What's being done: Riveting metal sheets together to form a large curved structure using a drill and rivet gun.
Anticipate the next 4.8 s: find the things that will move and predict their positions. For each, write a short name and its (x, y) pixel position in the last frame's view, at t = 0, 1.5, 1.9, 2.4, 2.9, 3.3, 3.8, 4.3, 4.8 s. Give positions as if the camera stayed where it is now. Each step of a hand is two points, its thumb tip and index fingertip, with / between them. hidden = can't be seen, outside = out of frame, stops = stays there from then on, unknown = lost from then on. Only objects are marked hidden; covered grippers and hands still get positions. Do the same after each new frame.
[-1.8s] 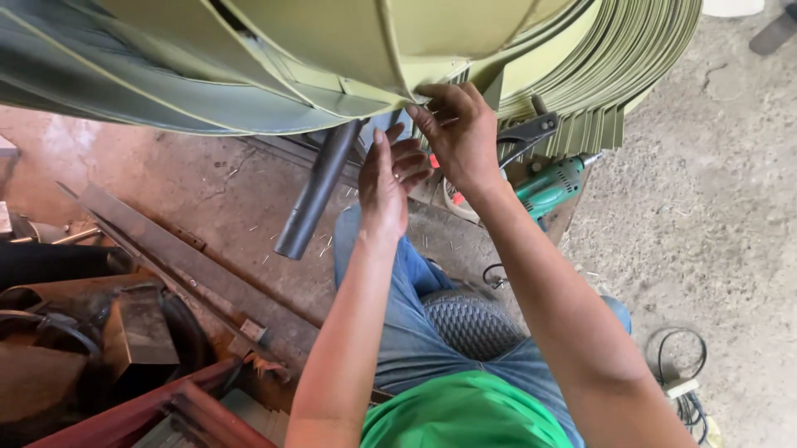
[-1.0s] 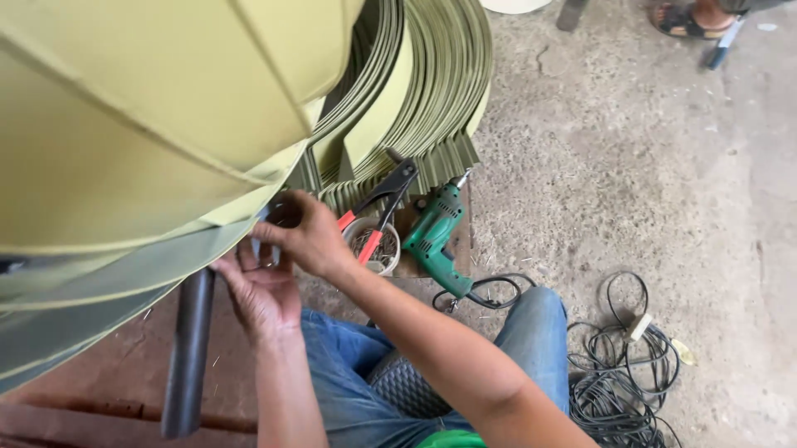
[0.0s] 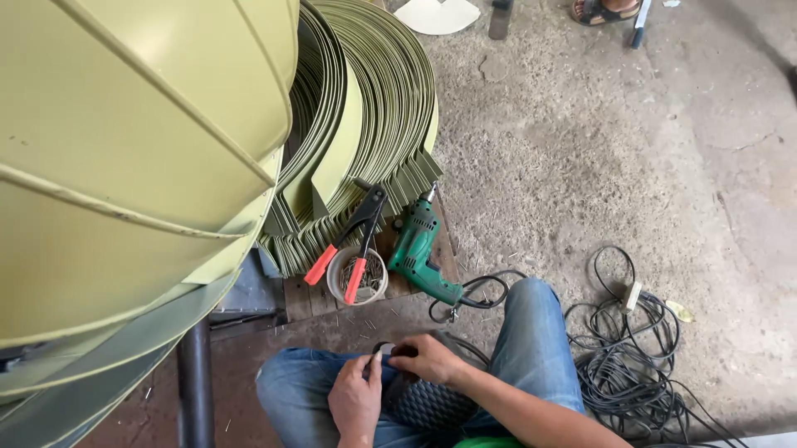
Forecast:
large dome of curved green metal sheets: (131, 187) (131, 187) (131, 187) (131, 187) (131, 187) (131, 187) (131, 187) (162, 294) (166, 269)
left hand: (376, 357)/(370, 362) (381, 358)/(374, 362) (381, 360)/(373, 362) (382, 357)/(375, 360) (380, 355)/(373, 357) (380, 354)/(373, 361) (350, 329)/(355, 343) (203, 301)/(231, 243) (216, 267)/(252, 226)
right hand: (392, 363)/(393, 358) (400, 356)/(399, 354) (400, 355)/(398, 353) (400, 353)/(399, 352) (399, 350)/(398, 348) (405, 346)/(403, 345) (401, 339)/(401, 338) (361, 318)/(361, 315) (273, 259)/(279, 247)

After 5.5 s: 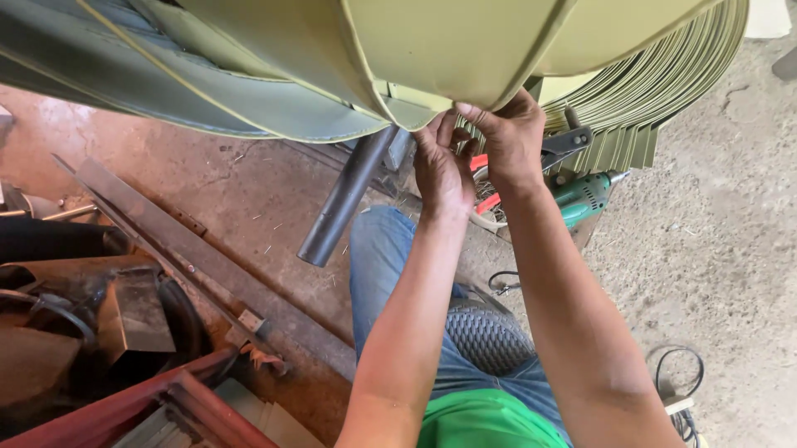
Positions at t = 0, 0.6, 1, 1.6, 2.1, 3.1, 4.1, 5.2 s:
green electric drill: (580, 199) (580, 199) (580, 199) (552, 214) (599, 265) (514, 243) (501, 244) (494, 239)
large dome of curved green metal sheets: (349, 56) (344, 48) (336, 6) (357, 49) (353, 45) (326, 32) (331, 46) (318, 36)
left hand: (409, 121)/(452, 102) (441, 120)/(425, 102) (421, 131)/(409, 121) (439, 113)/(423, 99) (438, 115)/(425, 100) (433, 109)/(416, 91) (431, 118)/(409, 100) (426, 120)/(417, 121)
right hand: (460, 107)/(473, 90) (454, 112)/(468, 89) (581, 93)/(683, 27) (519, 262)/(561, 232) (582, 319)/(611, 301) (503, 285)/(543, 241) (488, 283)/(533, 241) (475, 277)/(528, 230)

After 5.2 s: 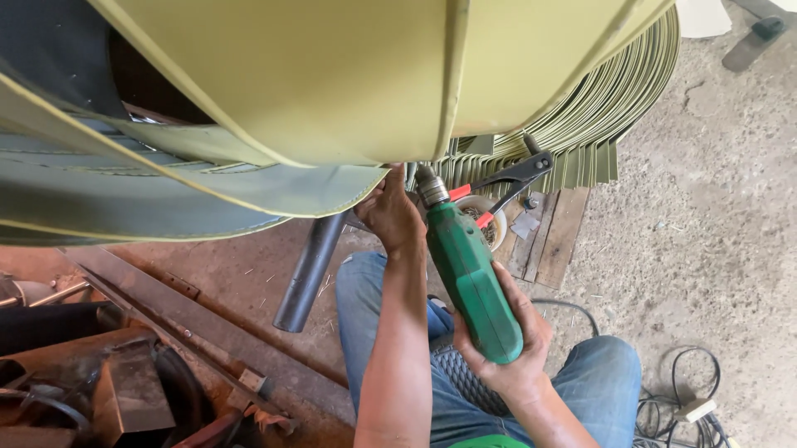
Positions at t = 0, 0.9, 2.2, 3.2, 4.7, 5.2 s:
green electric drill: (471, 276) (468, 278) (506, 312) (542, 233) (550, 247) (550, 247)
black rivet gun with red handles: (508, 180) (508, 180) (508, 180) (508, 180) (463, 222) (444, 226)
large dome of curved green metal sheets: (280, 97) (282, 104) (276, 95) (329, 83) (272, 94) (287, 84)
left hand: (395, 162)/(386, 163) (389, 162)/(381, 161) (378, 156)/(368, 151) (379, 174)/(370, 174) (406, 174)/(386, 154) (405, 178)/(394, 172)
right hand: (457, 316)/(502, 265) (459, 316)/(499, 262) (497, 354)/(537, 316) (501, 267)/(541, 221) (443, 231)/(452, 227) (439, 241)/(464, 210)

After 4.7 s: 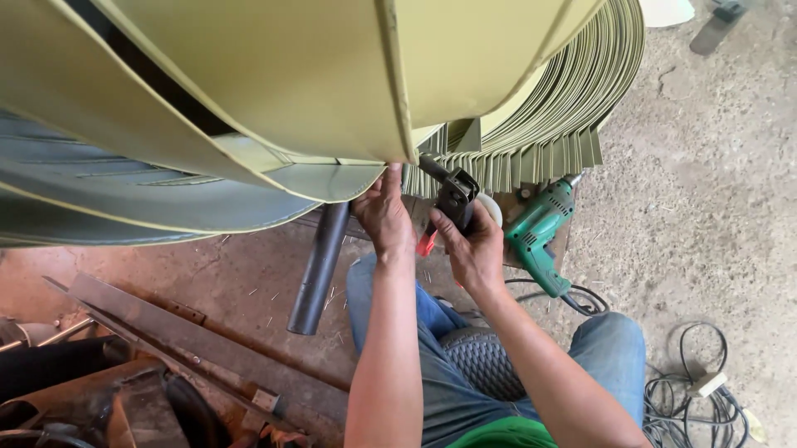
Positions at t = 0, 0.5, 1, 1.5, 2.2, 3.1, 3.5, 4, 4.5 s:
black rivet gun with red handles: (453, 205) (437, 209) (429, 211) (447, 198) (438, 194) (439, 196) (420, 187) (408, 197) (423, 212)
large dome of curved green metal sheets: (255, 100) (267, 92) (275, 102) (279, 96) stops
left hand: (393, 164)/(372, 148) (393, 169)/(382, 165) (385, 170)/(382, 176) (388, 169)/(383, 173) (458, 199)/(399, 153) (466, 175)/(404, 142) (438, 154)/(394, 157) (428, 163)/(380, 154) (426, 170)/(380, 153)
right hand: (435, 216)/(444, 212) (433, 227)/(453, 193) (427, 240)/(448, 196) (441, 216)/(450, 180) (440, 218)/(452, 184) (450, 226)/(448, 194) (437, 226)/(435, 184) (424, 213)/(429, 198) (426, 236)/(433, 208)

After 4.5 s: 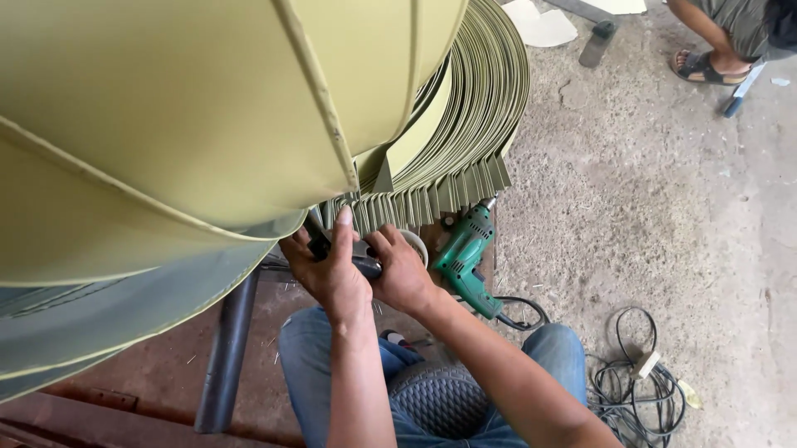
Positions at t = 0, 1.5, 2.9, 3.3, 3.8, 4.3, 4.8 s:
black rivet gun with red handles: (349, 256) (363, 249) (347, 265) (362, 278) (366, 275) (455, 376) (452, 372)
left hand: (343, 216)/(296, 204) (368, 214)/(358, 229) (322, 236)/(344, 242) (319, 231)/(346, 245) (340, 258)/(351, 232) (444, 410)/(418, 339) (425, 412)/(406, 383)
right hand: (363, 275)/(366, 246) (374, 273)/(368, 239) (353, 281)/(361, 255) (382, 306)/(387, 251) (357, 287)/(358, 255) (433, 404)/(412, 351) (433, 363)/(423, 338)

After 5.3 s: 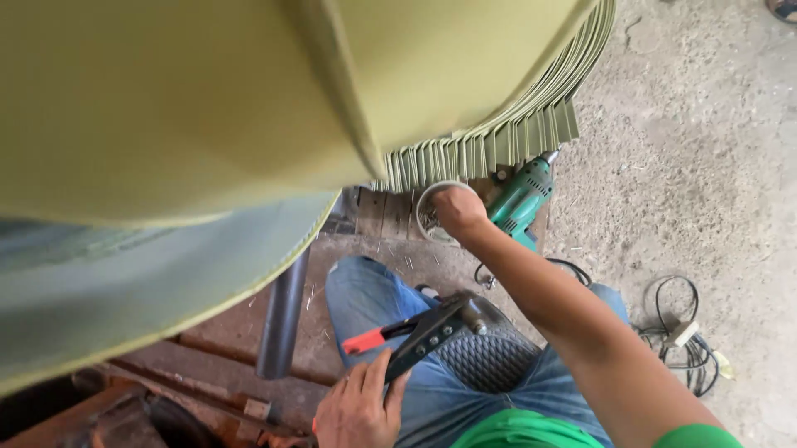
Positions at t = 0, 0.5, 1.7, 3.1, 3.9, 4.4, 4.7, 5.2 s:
black rivet gun with red handles: (421, 340) (394, 335) (395, 308) (391, 285) (428, 306) (485, 307) (494, 312) (515, 167)
small silver rivet: hidden hidden (454, 206) (429, 251) (478, 256) (529, 249) (519, 240) hidden
left hand: (406, 374)/(387, 348) (378, 367)/(361, 350) (382, 337)/(365, 322) (383, 312)/(366, 303) (415, 341)/(392, 327) (476, 353)/(459, 335) (479, 346)/(458, 335) (507, 322)/(482, 304)
right hand: (442, 203)/(434, 205) (435, 218)/(436, 221) (465, 201)/(459, 198) (437, 252)/(435, 245) (473, 276)/(475, 232) (482, 313)/(472, 306) (503, 331)/(477, 310) (529, 162)/(509, 168)

